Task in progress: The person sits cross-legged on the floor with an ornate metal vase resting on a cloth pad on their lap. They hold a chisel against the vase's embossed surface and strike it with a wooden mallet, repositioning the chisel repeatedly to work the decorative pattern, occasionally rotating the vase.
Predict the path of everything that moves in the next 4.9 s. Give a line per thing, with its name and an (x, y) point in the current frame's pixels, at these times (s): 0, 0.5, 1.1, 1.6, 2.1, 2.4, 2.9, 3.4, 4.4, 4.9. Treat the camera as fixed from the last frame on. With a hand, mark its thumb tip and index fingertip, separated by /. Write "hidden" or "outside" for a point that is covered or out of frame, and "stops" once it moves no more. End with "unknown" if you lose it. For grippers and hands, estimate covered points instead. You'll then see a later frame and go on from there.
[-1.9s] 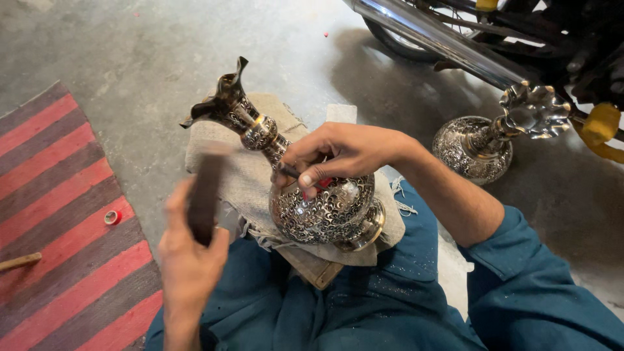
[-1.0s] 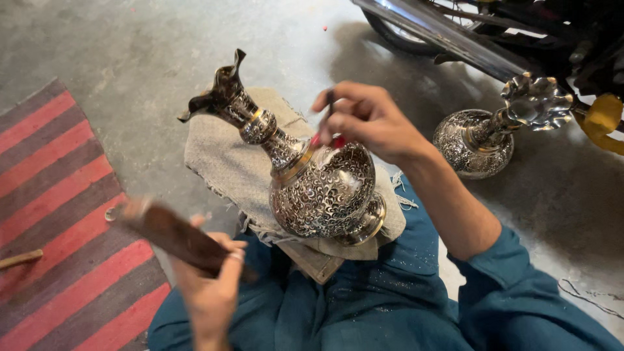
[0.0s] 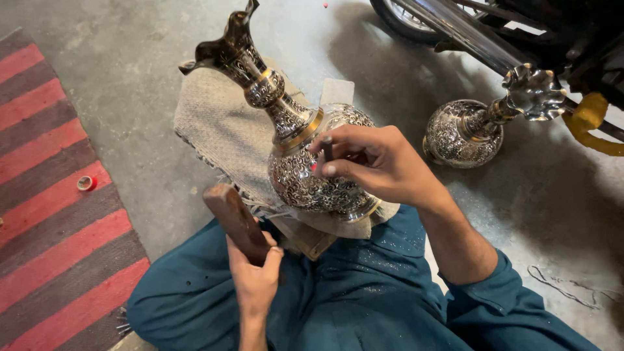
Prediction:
dark wooden mallet: (239, 224) (225, 187) (241, 238) (297, 277) (297, 277) (297, 277) (297, 277) (293, 271) (249, 339) (262, 239)
small metal chisel: (328, 153) (320, 160) (396, 78) (381, 205) (377, 194) (405, 194) (445, 193) (402, 151) (339, 160) (336, 157)
ornate metal vase: (302, 141) (302, 141) (302, 141) (298, 140) (303, 140) (306, 138) (306, 169) stops
left hand: (278, 247)/(257, 230) (236, 220)/(202, 168) (250, 271)/(225, 242) (248, 174)/(220, 146) (257, 78)/(250, 65) (256, 80)/(252, 68) (184, 275)/(160, 269) (308, 273)/(287, 253) (257, 257)/(221, 224) (217, 231)/(222, 178)
right hand: (325, 171)/(314, 148) (322, 171)/(310, 145) (380, 91)/(373, 75) (380, 178)/(373, 194) (363, 187)/(359, 201) (367, 193)/(361, 199) (429, 194)/(442, 192) (395, 165)/(389, 151) (331, 167)/(329, 154) (327, 167)/(326, 153)

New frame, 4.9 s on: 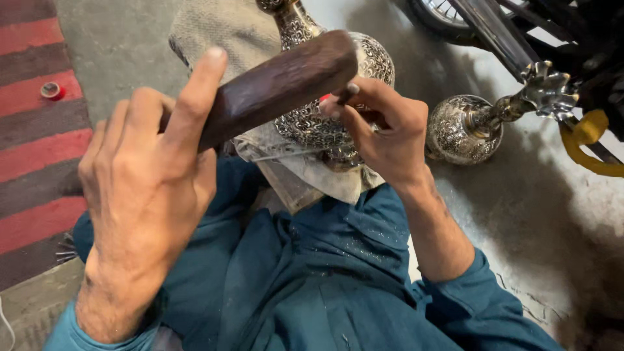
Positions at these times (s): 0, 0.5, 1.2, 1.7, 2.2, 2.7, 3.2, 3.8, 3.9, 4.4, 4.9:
dark wooden mallet: (258, 98) (275, 77) (256, 75) (258, 90) (250, 112) (256, 114) (239, 114) (252, 114) (223, 108) (273, 109) (254, 132)
small metal chisel: (345, 97) (341, 99) (339, 96) (337, 99) (336, 102) (334, 106) stops
left hand: (192, 144)/(214, 54) (214, 139)/(227, 29) (174, 107)/(215, 51) (202, 140)/(199, 62) (189, 123)/(221, 71) (202, 133)/(202, 75) (201, 142)/(184, 87) (182, 139)/(201, 79) (178, 139)/(201, 85) (196, 137)/(194, 91) (272, 177)/(248, 147)
right hand: (332, 107)/(335, 89) (331, 105)/(332, 92) (331, 105)/(329, 89) (332, 109)/(327, 93) (330, 114)/(327, 108) (337, 112)/(334, 109) (334, 119)/(327, 109) (326, 122)/(321, 112) (335, 118)/(323, 107) (323, 121)/(315, 106) (325, 122)/(320, 103)

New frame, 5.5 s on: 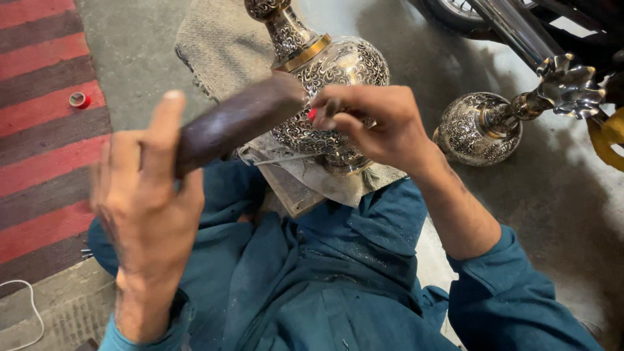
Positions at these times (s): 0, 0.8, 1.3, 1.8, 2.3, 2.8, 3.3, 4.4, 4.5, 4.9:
dark wooden mallet: (224, 129) (239, 125) (184, 146) (211, 167) (214, 146) (250, 118) (237, 131) (216, 123) (216, 124) (239, 115)
small metal chisel: (331, 109) (330, 106) (395, 75) (340, 97) (336, 108) (334, 106) hidden (327, 106) stops
left hand: (189, 158)/(171, 104) (196, 175)/(176, 100) (214, 197)/(176, 146) (227, 208)/(192, 161) (210, 196)/(174, 140) (195, 165)/(208, 95) (190, 144)/(196, 86) (191, 173)/(163, 106) (186, 164)/(157, 109) (194, 159)/(197, 91)
right hand: (325, 117)/(317, 98) (327, 119)/(321, 96) (376, 84)/(381, 65) (330, 110)/(323, 90) (329, 120)/(326, 104) (329, 117)/(326, 103) (327, 120)/(324, 112) (321, 119)/(315, 100) stops

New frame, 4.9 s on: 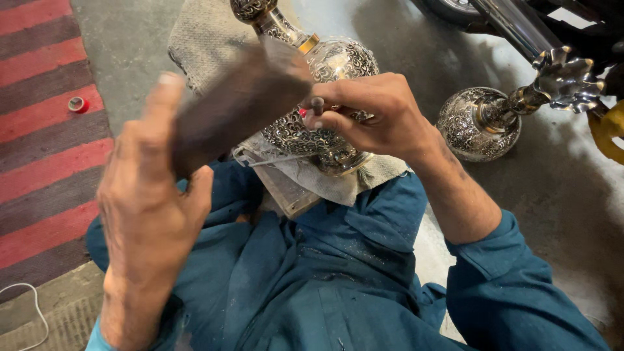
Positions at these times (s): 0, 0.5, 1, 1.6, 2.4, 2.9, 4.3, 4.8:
dark wooden mallet: (229, 117) (236, 127) (221, 129) (219, 122) (212, 131) (170, 134) (228, 130) (119, 140)
small metal chisel: (317, 106) (315, 107) (314, 109) (310, 105) (303, 106) (300, 108) hidden (295, 105)
left hand: (187, 162)/(184, 94) (177, 149)/(182, 94) (180, 144)/(172, 91) (193, 148)/(184, 101) (191, 150)/(150, 97) (194, 166)/(164, 106) (200, 164)/(168, 96) (191, 154)/(163, 111)
right hand: (314, 121)/(306, 101) (315, 120)/(310, 108) (312, 121)/(301, 104) (314, 122)/(301, 101) (312, 121)/(294, 96) (311, 123)/(293, 97) (309, 121)/(286, 96) (309, 116)/(285, 93)

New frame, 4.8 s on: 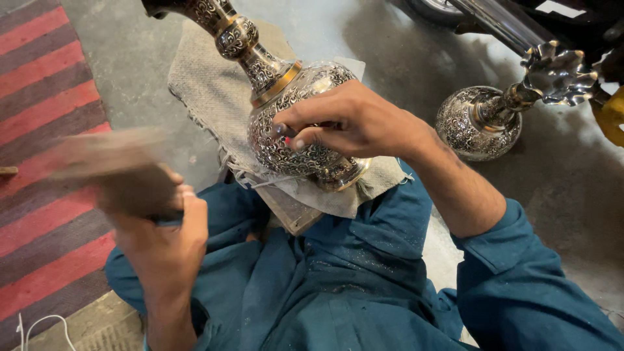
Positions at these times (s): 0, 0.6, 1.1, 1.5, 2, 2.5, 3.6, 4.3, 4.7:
dark wooden mallet: (127, 180) (208, 221) (209, 188) (204, 115) (216, 91) (205, 97) (215, 77) (218, 82) (211, 92)
small metal chisel: (285, 131) (351, 97) (322, 112) (323, 111) (323, 111) (320, 115) (318, 113) stops
left hand: (194, 184)/(164, 150) (267, 212)/(234, 191) (255, 210)/(231, 188) (186, 170)/(169, 96) (169, 127)/(189, 47) (172, 103)/(195, 40) (177, 118)/(164, 34) (180, 118)/(173, 40) (178, 122)/(180, 45)
right hand: (299, 139)/(274, 121) (339, 111)/(337, 91) (315, 126)/(308, 104) (314, 126)/(312, 104) (311, 127)/(313, 101) (310, 128)/(312, 98) (311, 128)/(310, 101) (314, 127)/(307, 101) (312, 129)/(306, 109)

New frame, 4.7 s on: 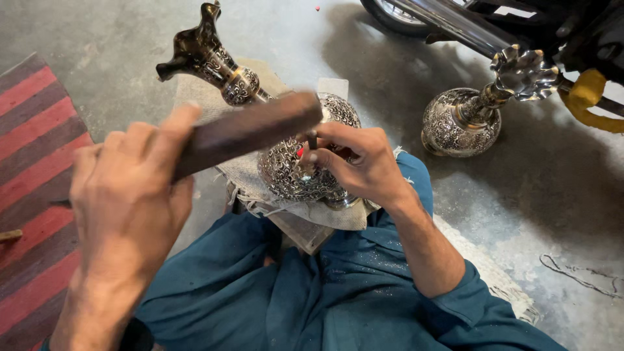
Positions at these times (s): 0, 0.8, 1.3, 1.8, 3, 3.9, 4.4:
dark wooden mallet: (219, 139) (199, 129) (226, 141) (233, 149) (254, 113) (220, 127) (216, 124)
small metal chisel: (312, 142) (328, 137) (333, 139) (330, 140) (328, 140) (325, 141) (323, 141)
left hand: (192, 170)/(190, 105) (186, 190)/(164, 120) (205, 197)/(188, 127) (206, 198)/(197, 136) (210, 147)/(223, 74) (185, 147)/(214, 86) (185, 145)/(206, 76)
right hand: (312, 155)/(304, 139) (319, 150)/(315, 133) (323, 151)/(321, 133) (324, 152)/(320, 132) (316, 154)/(318, 129) (315, 154)/(316, 132) (315, 154)/(313, 133)

